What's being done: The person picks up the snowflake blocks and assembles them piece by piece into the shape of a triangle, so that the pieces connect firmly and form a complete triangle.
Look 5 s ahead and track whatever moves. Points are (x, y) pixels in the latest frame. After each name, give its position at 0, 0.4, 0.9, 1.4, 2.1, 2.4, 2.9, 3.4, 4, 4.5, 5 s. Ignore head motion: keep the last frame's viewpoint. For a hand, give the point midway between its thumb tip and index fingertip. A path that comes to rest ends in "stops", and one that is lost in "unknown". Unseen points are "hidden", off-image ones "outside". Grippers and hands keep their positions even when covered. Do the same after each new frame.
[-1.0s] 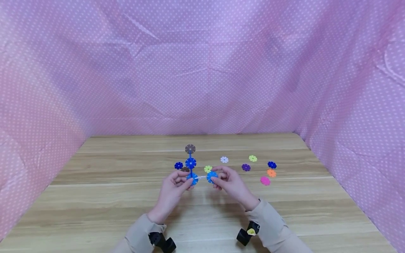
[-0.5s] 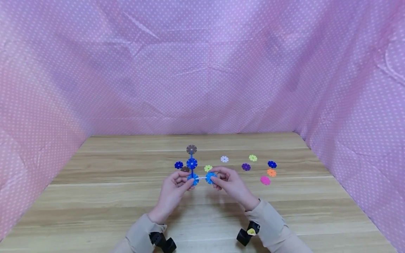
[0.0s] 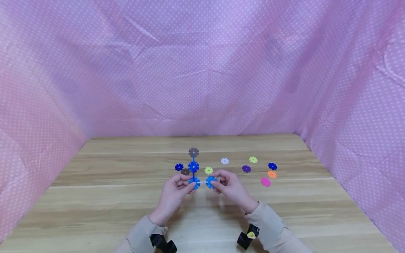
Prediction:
pink snowflake block: (266, 182) (266, 182) (266, 182) (266, 182) (266, 182) (266, 182) (265, 181) (266, 183) (254, 187) (231, 187) (223, 182)
right hand: (208, 182) (208, 185) (207, 185) (214, 184) (254, 174) (261, 179) (264, 183) (265, 185) (253, 188) (229, 190) (221, 185)

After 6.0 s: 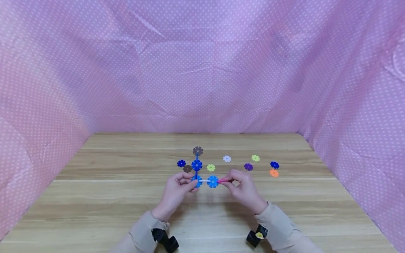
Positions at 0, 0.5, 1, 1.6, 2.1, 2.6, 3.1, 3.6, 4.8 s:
orange snowflake block: (274, 173) (274, 173) (274, 173) (274, 173) (274, 173) (274, 173) (273, 172) (273, 172) (244, 175)
right hand: (219, 185) (218, 186) (219, 185) (241, 179) (262, 172) (272, 171) (271, 174) (271, 176) (240, 177)

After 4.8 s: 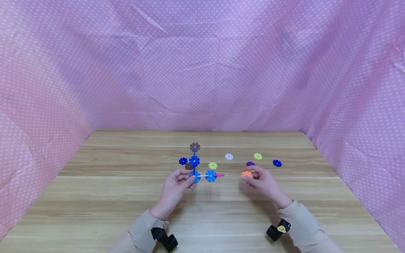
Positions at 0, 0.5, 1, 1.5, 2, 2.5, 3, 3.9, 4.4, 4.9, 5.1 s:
orange snowflake block: (247, 174) (234, 173) (231, 174) (231, 176) (228, 176) (227, 177) (223, 171) stops
purple snowflake block: (251, 164) (251, 164) (251, 164) (251, 164) (251, 164) (251, 164) (251, 164) (251, 164) (247, 166) (238, 171) (235, 173)
right hand: (243, 176) (230, 175) (227, 175) (226, 177) (221, 177) (223, 178) (245, 164) (249, 165) (246, 169) (237, 175) (234, 177)

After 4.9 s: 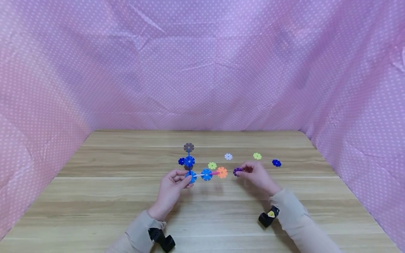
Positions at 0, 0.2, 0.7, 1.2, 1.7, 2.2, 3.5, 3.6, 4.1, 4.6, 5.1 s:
snowflake block assembly: (190, 169) (190, 170) (189, 170) (190, 170) (191, 171) (192, 172) (192, 174) (192, 173) (192, 177) (197, 189) (200, 196)
light blue snowflake block: (207, 174) (207, 175) (206, 175) (207, 176) (207, 177) (209, 178) (209, 181) (208, 181) (208, 183) (212, 194) (215, 201)
pink snowflake block: (215, 173) (215, 174) (215, 173) (215, 175) (216, 176) (217, 177) (217, 180) (216, 180) (216, 182) (221, 193) (223, 199)
orange snowflake block: (222, 172) (222, 173) (221, 173) (223, 174) (223, 175) (224, 176) (224, 180) (223, 180) (224, 181) (228, 191) (230, 198)
purple snowflake block: (237, 171) (235, 174) (233, 173) (233, 172) (234, 174) (235, 175) (234, 179) (233, 180) (233, 180) (237, 190) (239, 195)
left hand: (187, 177) (187, 177) (188, 177) (188, 178) (189, 179) (190, 180) (190, 182) (190, 182) (190, 183) (188, 171) (198, 175)
right hand: (236, 175) (234, 178) (232, 176) (231, 175) (231, 177) (233, 178) (231, 183) (230, 182) (230, 184) (235, 193) (236, 201)

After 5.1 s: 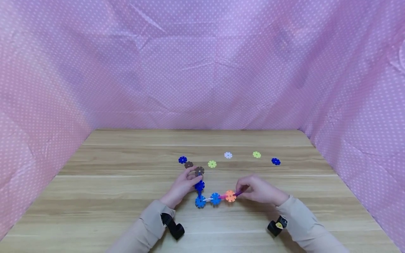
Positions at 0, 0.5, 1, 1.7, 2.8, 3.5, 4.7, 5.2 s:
snowflake block assembly: (200, 194) (200, 195) (202, 196) (200, 196) (199, 189) (201, 183) (202, 186) (204, 186)
light blue snowflake block: (215, 199) (215, 201) (218, 201) (216, 202) (214, 193) (214, 185) hidden hidden
pink snowflake block: (223, 197) (223, 199) (226, 198) (223, 200) (221, 191) (221, 184) (224, 189) (225, 189)
orange snowflake block: (230, 196) (230, 199) (233, 196) (231, 200) (228, 189) (226, 183) hidden hidden
dark blue snowflake block: (276, 162) (276, 162) (276, 161) (276, 160) (253, 163) (215, 168) (212, 173) (213, 175)
right hand: (236, 199) (244, 193) (270, 162) (275, 162) (252, 164) (214, 169) (210, 173) (210, 177)

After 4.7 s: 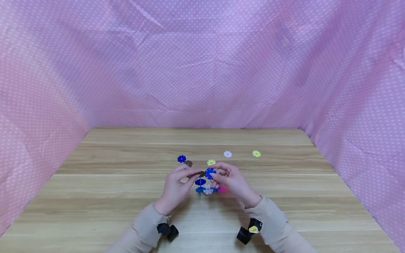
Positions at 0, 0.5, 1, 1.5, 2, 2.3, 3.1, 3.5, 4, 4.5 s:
yellow-green snowflake block: (256, 153) (256, 153) (256, 153) (256, 153) (256, 153) (257, 155) (256, 161) (246, 166) (232, 171) (220, 179)
right hand: (208, 173) (208, 177) (207, 177) (237, 157) (250, 155) (252, 156) (253, 165) (243, 168) (230, 174) (217, 182)

